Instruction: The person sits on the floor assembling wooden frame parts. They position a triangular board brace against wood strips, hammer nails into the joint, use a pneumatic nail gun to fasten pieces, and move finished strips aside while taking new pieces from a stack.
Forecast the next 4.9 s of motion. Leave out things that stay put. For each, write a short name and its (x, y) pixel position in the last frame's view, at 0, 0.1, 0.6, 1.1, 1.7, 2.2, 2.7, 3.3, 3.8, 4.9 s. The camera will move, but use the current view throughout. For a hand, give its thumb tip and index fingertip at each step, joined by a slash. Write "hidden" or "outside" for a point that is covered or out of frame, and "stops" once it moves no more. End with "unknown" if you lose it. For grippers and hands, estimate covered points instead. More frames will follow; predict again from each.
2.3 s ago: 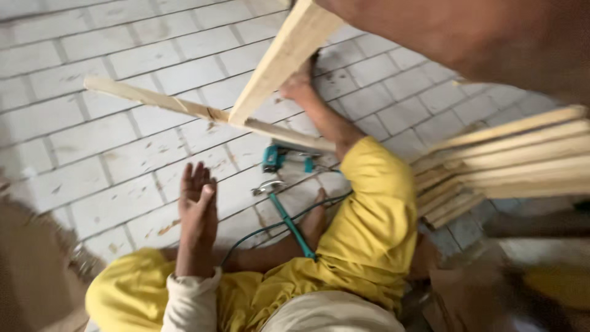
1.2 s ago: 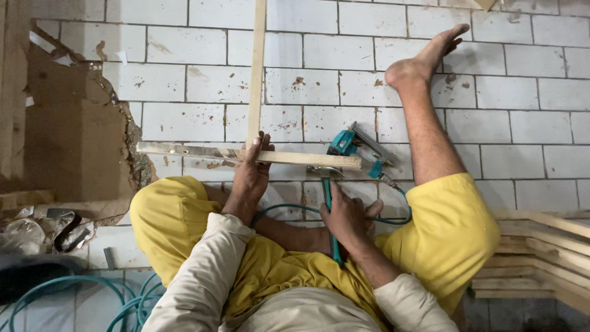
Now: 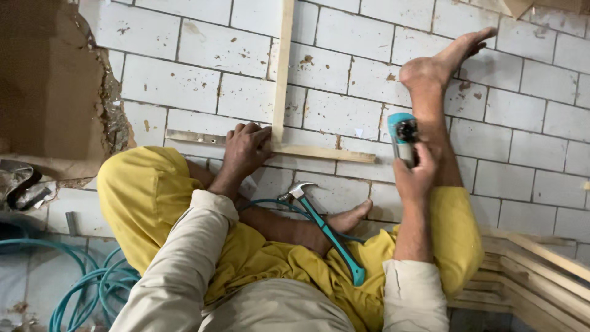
long wooden frame with crosspieces: (282, 78) (283, 74) (286, 74) (287, 72) (287, 65) (288, 61) (282, 66) (277, 102) stops
teal pneumatic nail gun: (404, 138) (416, 139) (316, 146) (311, 142) (309, 143) (308, 143) (368, 137) (377, 140) stops
brown triangular board brace: hidden hidden hidden hidden hidden hidden hidden hidden (387, 295) (262, 150)
left hand: (270, 146)/(270, 130) (271, 146)/(273, 131) (283, 154)/(283, 140) (291, 159)/(286, 133) (285, 145)/(288, 134) (286, 140)/(285, 136) (272, 142)/(266, 141) (449, 141)/(455, 119) (452, 92)/(462, 71) (236, 160)/(227, 149)
right hand: (396, 155)/(410, 144) (402, 153)/(423, 147) (320, 158)/(321, 134) (320, 156)/(316, 130) (318, 155)/(315, 130) (318, 156)/(317, 132) (365, 146)/(375, 123) (461, 263)/(464, 264) (403, 287)/(405, 286) (294, 171)/(296, 163)

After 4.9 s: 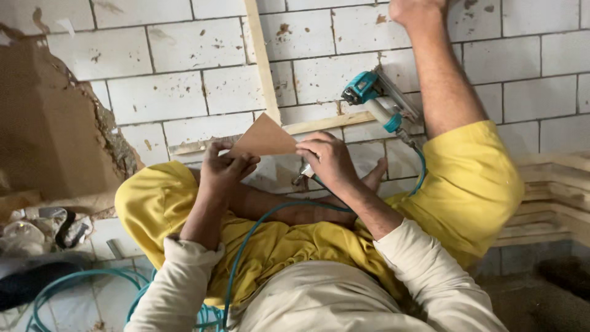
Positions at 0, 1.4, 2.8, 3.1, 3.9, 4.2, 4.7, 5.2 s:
long wooden frame with crosspieces: (263, 65) (263, 65) (262, 28) (262, 29) (265, 19) (266, 19) (267, 21) (261, 14)
teal pneumatic nail gun: (380, 100) (380, 100) (354, 114) (351, 114) (373, 109) (360, 106) (359, 101) (348, 107)
brown triangular board brace: (265, 139) (280, 123) (298, 100) (298, 100) (317, 88) stops
left hand: (242, 156)/(231, 147) (256, 143)/(258, 136) (276, 127)/(276, 122) (281, 128)/(279, 127) (303, 115)/(304, 104) (302, 114)/(302, 112) (303, 116)/(304, 109) (307, 114)/(303, 105)
right hand: (301, 152)/(301, 144) (318, 137)/(313, 134) (339, 115)/(343, 111) (338, 115)/(345, 108) (356, 109)/(361, 110) (345, 107)/(350, 106) (347, 102)/(350, 108) (335, 109)/(337, 113)

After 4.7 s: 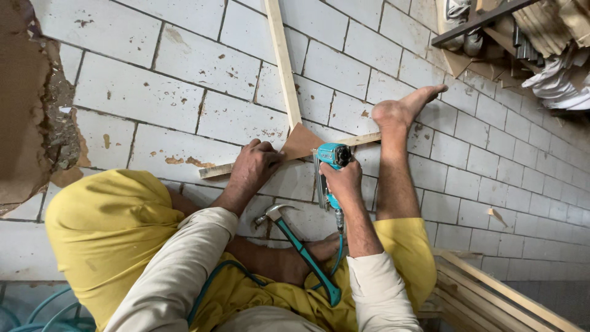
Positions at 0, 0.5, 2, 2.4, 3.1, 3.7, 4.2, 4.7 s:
long wooden frame with crosspieces: (286, 74) (283, 65) (264, 119) (267, 125) (274, 126) (275, 123) (275, 119) (269, 108)
teal pneumatic nail gun: (331, 167) (321, 169) (339, 186) (336, 175) (302, 159) (305, 167) (311, 185) (332, 195)
brown triangular board brace: (301, 143) (302, 141) (277, 157) (278, 159) (277, 158) (279, 158) (284, 156) (279, 157)
left hand: (280, 162)/(283, 156) (284, 162)/(284, 153) (267, 177)/(259, 143) (267, 176)/(256, 161) (274, 179)/(266, 160) (278, 176)/(269, 154) (282, 171)/(272, 148) (247, 179)/(247, 160)
right hand: (323, 165)/(324, 171) (312, 168)/(313, 171) (333, 187)/(334, 186) (327, 175)/(328, 179) (294, 160)/(297, 167) (296, 169)/(300, 176) (302, 184)/(305, 188) (325, 189)/(323, 187)

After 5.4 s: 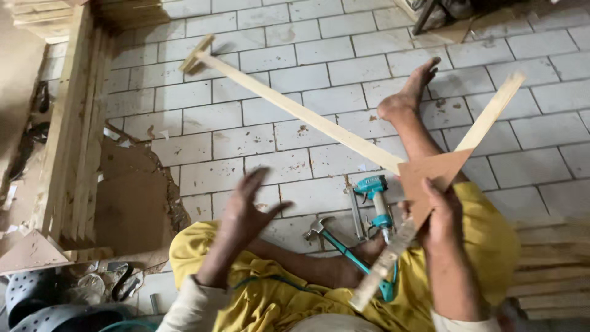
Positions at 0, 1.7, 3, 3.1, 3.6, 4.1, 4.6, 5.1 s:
long wooden frame with crosspieces: (304, 114) (278, 153) stops
brown triangular board brace: hidden hidden (484, 313) (431, 288) (290, 198) (286, 187) (289, 188) (293, 187)
left hand: (290, 208)/(266, 171) (317, 197)/(308, 170) (299, 196)/(298, 184) (311, 228)/(316, 215) (266, 205)/(263, 198) (263, 204)/(266, 191) (268, 191)/(270, 195) (271, 192)/(271, 197)
right hand: (441, 153)/(438, 147) (506, 232)/(522, 225) (521, 306)/(520, 288) (462, 280)/(461, 261) (317, 210)/(317, 199) (313, 195)/(309, 191) (317, 197)/(312, 194) (363, 208)/(372, 178)

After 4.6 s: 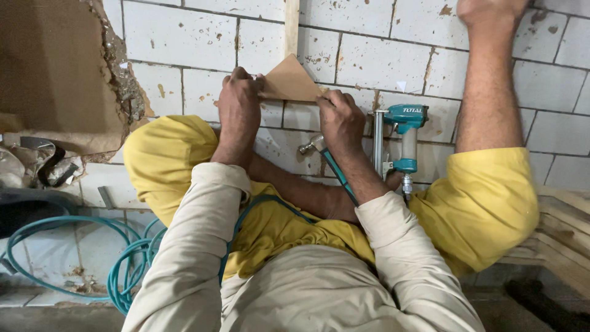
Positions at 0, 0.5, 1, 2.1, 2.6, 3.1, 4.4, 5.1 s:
long wooden frame with crosspieces: (291, 32) (291, 29) outside outside outside outside outside outside
teal pneumatic nail gun: (402, 136) (397, 132) (405, 130) (323, 52) (324, 69) (322, 83) (381, 100) (348, 99)
brown triangular board brace: (290, 82) (295, 81) (301, 81) (307, 83) (307, 83) (305, 80) (341, 72) (340, 65)
left hand: (259, 79)/(261, 84) (263, 80)/(262, 87) (268, 88)/(269, 89) (277, 92)/(277, 91) (279, 90)/(279, 90) (279, 86)/(280, 85) (313, 84)/(316, 76) (319, 75)/(318, 77)
right hand: (324, 106)/(319, 100) (373, 133)/(402, 103) (404, 130)/(426, 121) (334, 65)/(335, 25) (336, 78)/(336, 43) (337, 92)/(333, 58) (375, 99)/(384, 97) (344, 101)/(357, 96)

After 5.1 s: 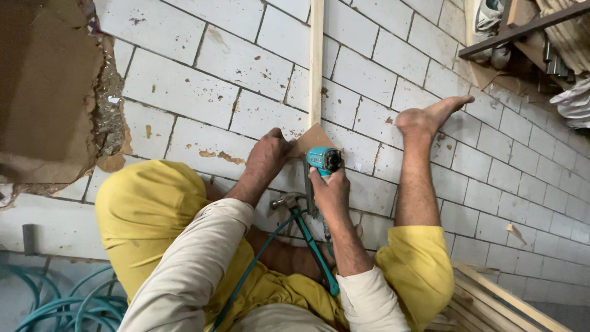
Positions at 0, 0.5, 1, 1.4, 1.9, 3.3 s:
long wooden frame with crosspieces: (316, 65) (316, 60) (307, 40) outside outside outside
teal pneumatic nail gun: (322, 170) (315, 166) (367, 200) (364, 201) (375, 207) (375, 207)
brown triangular board brace: (313, 140) (315, 138) (300, 136) (218, 123) (194, 112) outside
left hand: (295, 145)/(293, 146) (290, 150)/(292, 114) (273, 145)/(273, 126) (181, 123)/(183, 114) (202, 114)/(193, 100) outside
right hand: (313, 170)/(324, 168) (305, 165)/(318, 158) (366, 182)/(365, 182) (362, 190)/(360, 194) (492, 93)/(462, 109) (477, 76)/(468, 113)

